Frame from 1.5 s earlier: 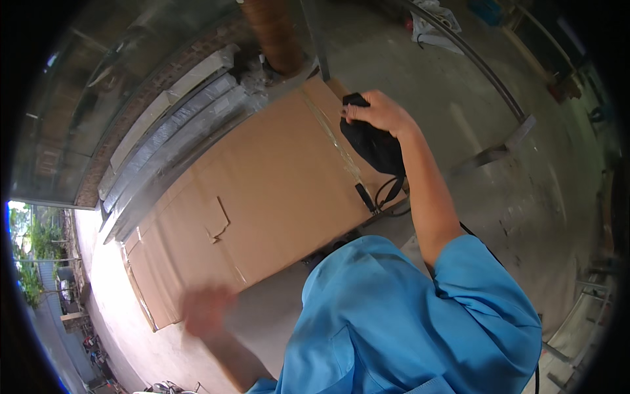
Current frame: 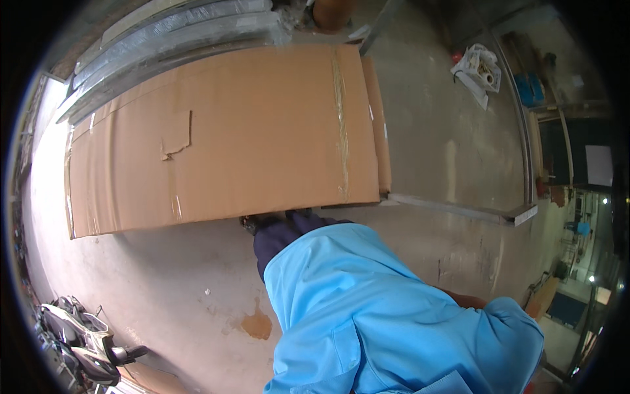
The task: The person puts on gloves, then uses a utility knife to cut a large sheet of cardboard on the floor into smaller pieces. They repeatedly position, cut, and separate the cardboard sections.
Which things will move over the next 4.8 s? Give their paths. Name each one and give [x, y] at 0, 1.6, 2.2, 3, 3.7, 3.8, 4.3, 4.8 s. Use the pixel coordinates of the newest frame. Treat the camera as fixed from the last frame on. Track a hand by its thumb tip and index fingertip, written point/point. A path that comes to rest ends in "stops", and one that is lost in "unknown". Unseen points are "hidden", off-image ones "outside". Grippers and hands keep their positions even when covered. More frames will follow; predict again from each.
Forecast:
black waist bag with buckle strap: hidden [282, 271] [239, 273] [294, 281] [287, 280] [289, 283] [282, 282] [280, 285]
left hand: [260, 326]/[265, 325] [282, 289]/[272, 265] [247, 290]/[234, 256] [273, 270]/[272, 272] [273, 287]/[276, 275] [275, 290]/[276, 275] [275, 292]/[271, 276] [274, 294]/[270, 279]
right hand: [408, 270]/[398, 281] [348, 258]/[330, 263] [349, 254]/[333, 261] [288, 293]/[293, 277] [288, 303]/[296, 263] [285, 307]/[294, 264] [279, 301]/[294, 260] [283, 300]/[293, 266]

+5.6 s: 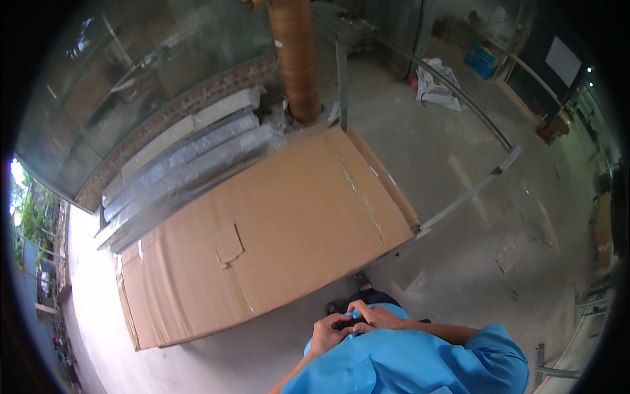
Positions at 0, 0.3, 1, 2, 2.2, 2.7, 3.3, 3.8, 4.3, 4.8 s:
left hand: [355, 328]/[350, 319] [352, 327]/[348, 320] [381, 347]/[368, 345] outside outside outside unknown
right hand: [351, 330]/[351, 310] [359, 329]/[353, 316] [374, 309]/[370, 312] outside outside outside unknown

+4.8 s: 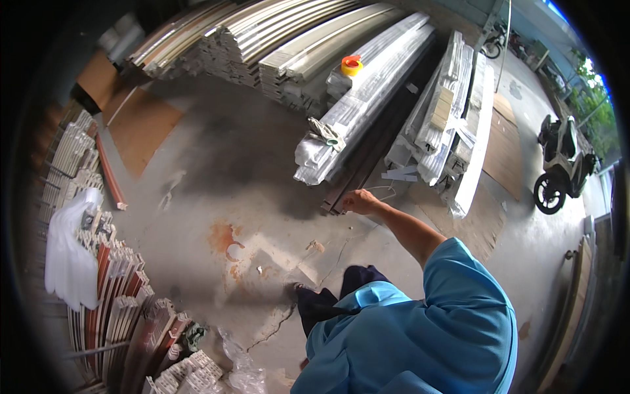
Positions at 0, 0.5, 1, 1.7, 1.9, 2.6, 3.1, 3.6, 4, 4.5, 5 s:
grey work glove: [324, 132] [324, 132] [317, 128] [177, 140] [163, 127] [127, 80] [109, 136] [108, 151] [116, 146] [118, 158] [116, 157]
grey work glove: hidden [322, 140] [316, 141] [177, 163] [163, 176] [134, 154] [125, 151] [121, 164] [129, 164] [123, 174] [118, 184]
left hand: [308, 355]/[309, 355] [235, 231]/[234, 230] [254, 201]/[252, 201] [177, 164]/[177, 163] [160, 172]/[160, 175] [131, 149]/[131, 150] [118, 142]/[121, 142] [115, 157]/[118, 162] [126, 158]/[129, 160] [120, 161]/[123, 162] [126, 162]/[127, 168]
right hand: [345, 208]/[344, 206] [336, 154]/[347, 145] [323, 148]/[331, 147] [193, 152]/[188, 148] [174, 132]/[173, 128] [131, 79]/[126, 82] [117, 142]/[111, 140] [118, 156]/[111, 157] [119, 147]/[115, 148] [131, 163]/[132, 162] [127, 164]/[128, 169]

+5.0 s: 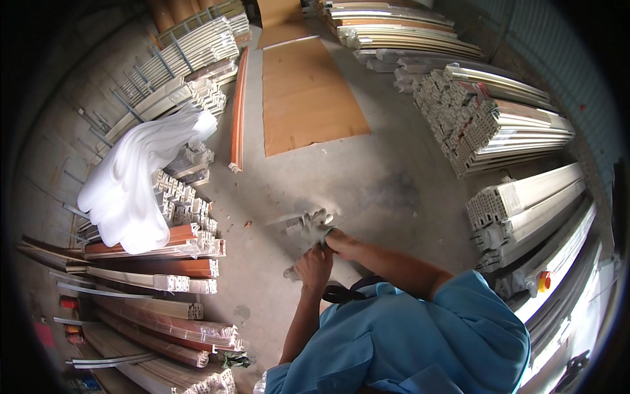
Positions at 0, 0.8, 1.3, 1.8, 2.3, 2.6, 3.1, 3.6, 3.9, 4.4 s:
grey work glove: [316, 228] [321, 234] [329, 237] [319, 215] hidden hidden hidden hidden hidden hidden
grey work glove: [293, 273] hidden hidden [328, 263] [330, 266] [310, 238] [309, 256] [306, 244] [306, 228] [336, 178]
left hand: [326, 249]/[322, 255] [332, 247]/[325, 248] [363, 256]/[360, 265] [328, 239]/[330, 241] [329, 239]/[332, 236] [275, 217]/[288, 209] [302, 242]/[299, 231] [300, 239]/[296, 227] [303, 221]/[301, 209] [318, 180]/[310, 177]
right hand: [316, 230]/[313, 239] [328, 255]/[325, 250] [308, 239]/[301, 229] [317, 184]/[288, 192] [317, 195]/[307, 178] [317, 246]/[311, 228] [324, 248]/[313, 224] [317, 222]/[311, 214] [315, 210]/[312, 210] [334, 171]/[333, 169]

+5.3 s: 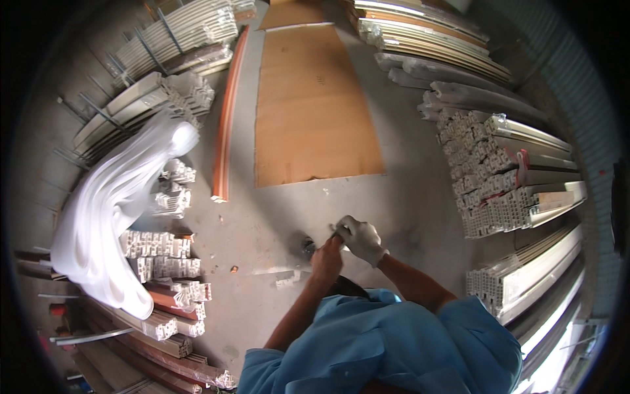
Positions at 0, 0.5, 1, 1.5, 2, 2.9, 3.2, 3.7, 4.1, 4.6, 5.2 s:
grey work glove: [336, 234] [291, 192] [293, 144] [279, 153] [263, 164] [268, 175] [279, 181] [273, 148] hidden hidden hidden
left hand: [338, 249]/[338, 242] [293, 214]/[296, 211] [298, 158]/[299, 145] [275, 148]/[292, 156] [250, 162]/[265, 164] [276, 173]/[270, 180] [300, 187]/[295, 182] [291, 158]/[284, 152] [290, 125]/[288, 133] [276, 138]/[275, 148] [274, 124]/[274, 133]
right hand: [339, 231]/[340, 228] [293, 200]/[297, 196] [292, 149]/[295, 147] [279, 159]/[282, 156] [266, 168]/[267, 164] [270, 175]/[274, 173] [273, 168]/[276, 167] [269, 141]/[270, 143] [343, 108]/[347, 112] [372, 129]/[374, 134] [385, 134]/[385, 142]

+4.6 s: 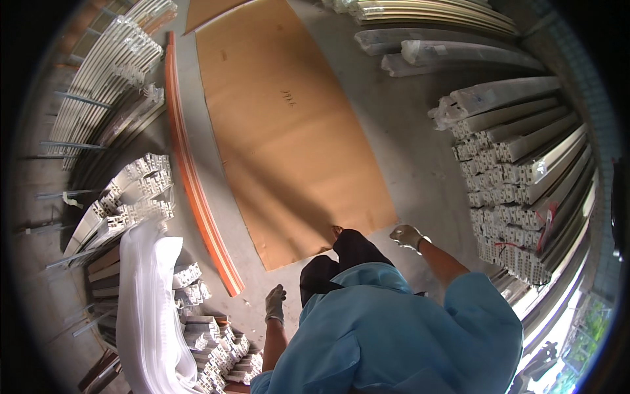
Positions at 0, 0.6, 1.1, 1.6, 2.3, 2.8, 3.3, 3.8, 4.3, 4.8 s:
left hand: [280, 285]/[282, 287] [270, 269]/[272, 269] [273, 300]/[276, 300] [286, 315]/[291, 315] [269, 304]/[275, 303] [268, 283]/[272, 282] [278, 286]/[282, 287] [246, 210]/[250, 213] [236, 174]/[243, 180] [191, 61]/[193, 64]
right hand: [390, 236]/[393, 237] [408, 253]/[408, 258] [393, 273]/[394, 274] [395, 253]/[397, 253] [395, 256]/[395, 258] [408, 251]/[406, 251] [390, 245]/[392, 246] [369, 176]/[374, 181] [331, 75]/[334, 79] [314, 60]/[317, 64]

